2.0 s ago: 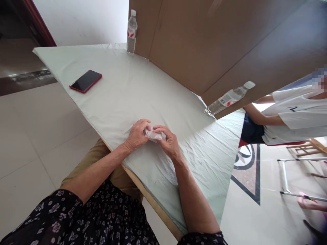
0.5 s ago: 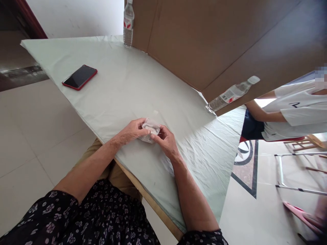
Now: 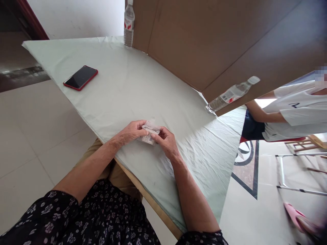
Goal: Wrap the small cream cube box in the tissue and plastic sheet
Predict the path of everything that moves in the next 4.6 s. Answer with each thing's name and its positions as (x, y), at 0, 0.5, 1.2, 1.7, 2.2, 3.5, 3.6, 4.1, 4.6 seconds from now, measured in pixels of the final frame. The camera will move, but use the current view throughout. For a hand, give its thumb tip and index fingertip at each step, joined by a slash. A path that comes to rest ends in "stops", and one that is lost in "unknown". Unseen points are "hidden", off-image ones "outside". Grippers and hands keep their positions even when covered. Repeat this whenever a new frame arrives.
small cream cube box: (149, 135) (149, 137) (149, 133) (149, 132) (150, 132) (152, 129) stops
left hand: (150, 133)/(155, 127) (149, 135)/(154, 129) (150, 127)/(153, 124) (146, 125)/(151, 124) (147, 125)/(151, 127) (145, 133)/(149, 116) stops
right hand: (151, 134)/(152, 130) (157, 124)/(154, 127) (152, 124)/(151, 124) (152, 131)/(148, 130) (146, 139)/(151, 121) (150, 135)/(156, 120) stops

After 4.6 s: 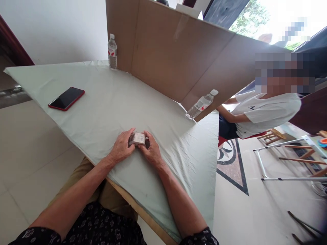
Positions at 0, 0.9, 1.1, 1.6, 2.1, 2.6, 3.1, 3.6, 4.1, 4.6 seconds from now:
small cream cube box: (139, 139) (139, 138) (139, 138) (139, 139) (137, 138) (137, 138) (139, 143) (141, 142) (140, 147) (140, 143)
thin white tissue sheet: (139, 139) (138, 138) (139, 138) (139, 139) (137, 138) (137, 138) (140, 141) (141, 140) (147, 139) (144, 136)
left hand: (132, 144)/(135, 129) (132, 144)/(134, 128) (132, 144)/(134, 128) (132, 144)/(134, 128) (132, 144)/(134, 128) (135, 144)/(135, 127) (138, 149)/(138, 129) (137, 148)/(138, 128) (138, 153)/(145, 138) (139, 149)/(141, 133)
right hand: (139, 145)/(142, 131) (138, 145)/(143, 130) (139, 144)/(143, 130) (138, 145)/(142, 131) (140, 138)/(138, 135) (141, 133)/(139, 134) (151, 126)/(149, 128) (145, 133)/(143, 135) (156, 124)/(155, 130) (153, 128)/(155, 125)

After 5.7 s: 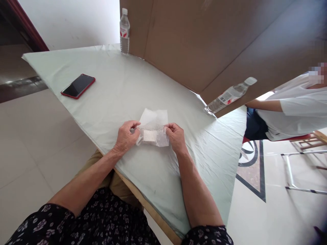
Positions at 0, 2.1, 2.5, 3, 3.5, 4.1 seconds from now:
small cream cube box: (150, 136) (186, 136) (192, 144) stops
thin white tissue sheet: (153, 127) (151, 134) stops
left hand: (138, 129)/(140, 124) (142, 141)/(137, 146) (139, 146)/(144, 139) (139, 142)/(143, 134) stops
right hand: (165, 128)/(164, 128) (182, 138)/(186, 130) (167, 141)/(168, 131) (149, 148)/(152, 133) (151, 146)/(154, 134) (155, 142)/(156, 134)

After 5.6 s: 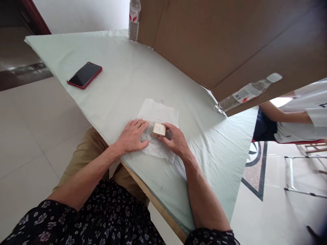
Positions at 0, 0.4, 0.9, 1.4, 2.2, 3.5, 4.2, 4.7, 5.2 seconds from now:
thin white tissue sheet: (157, 128) (157, 128) (157, 128) (158, 124) (159, 122) (159, 123) (156, 121) stops
left hand: (147, 140)/(150, 124) (147, 140)/(151, 124) (140, 148)/(149, 145) (150, 130)/(150, 131) (156, 129)/(154, 130) (152, 129)/(153, 120) (140, 125)/(134, 119) (146, 126)/(144, 122) (143, 125)/(136, 117)
right hand: (159, 135)/(160, 126) (159, 135)/(159, 125) (159, 135)/(159, 124) (166, 140)/(168, 128) (164, 133)/(165, 136) (157, 136)/(154, 134) (153, 135)/(150, 130) stops

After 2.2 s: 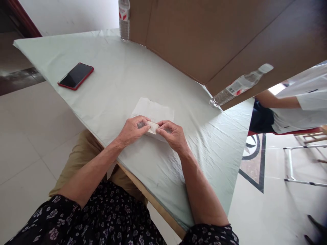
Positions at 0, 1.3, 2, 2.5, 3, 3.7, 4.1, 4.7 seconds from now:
thin white tissue sheet: (153, 119) (153, 120) (151, 118) (153, 118) (151, 117) (156, 116) (159, 117) (162, 123)
left hand: (150, 126)/(148, 127) (145, 126)/(146, 117) (135, 123)/(128, 118) (139, 123)/(138, 120) (137, 123)/(131, 115) (145, 123)/(143, 123) (145, 127)/(152, 128) (149, 131)/(153, 131)
right hand: (157, 129)/(160, 132) (151, 133)/(148, 131) (148, 133)/(144, 127) (147, 133)/(145, 127) (147, 133)/(145, 128) (149, 133)/(146, 127) (152, 135)/(148, 133) (164, 131)/(174, 122)

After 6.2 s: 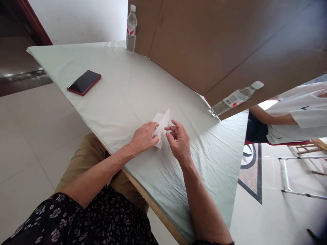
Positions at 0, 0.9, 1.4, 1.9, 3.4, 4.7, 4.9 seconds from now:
thin white tissue sheet: (161, 127) (160, 126) (160, 124) (159, 136) (155, 133) stops
left hand: (153, 136)/(158, 127) (153, 136)/(160, 132) (153, 136)/(160, 133) (153, 136)/(155, 126) (155, 137)/(154, 122) (155, 141)/(157, 121) (155, 140)/(157, 122)
right hand: (166, 133)/(169, 120) (159, 120)/(161, 121) (158, 119)/(159, 120) (157, 137)/(155, 136) (158, 137)/(167, 123) (158, 137)/(154, 134) (159, 138)/(159, 127)

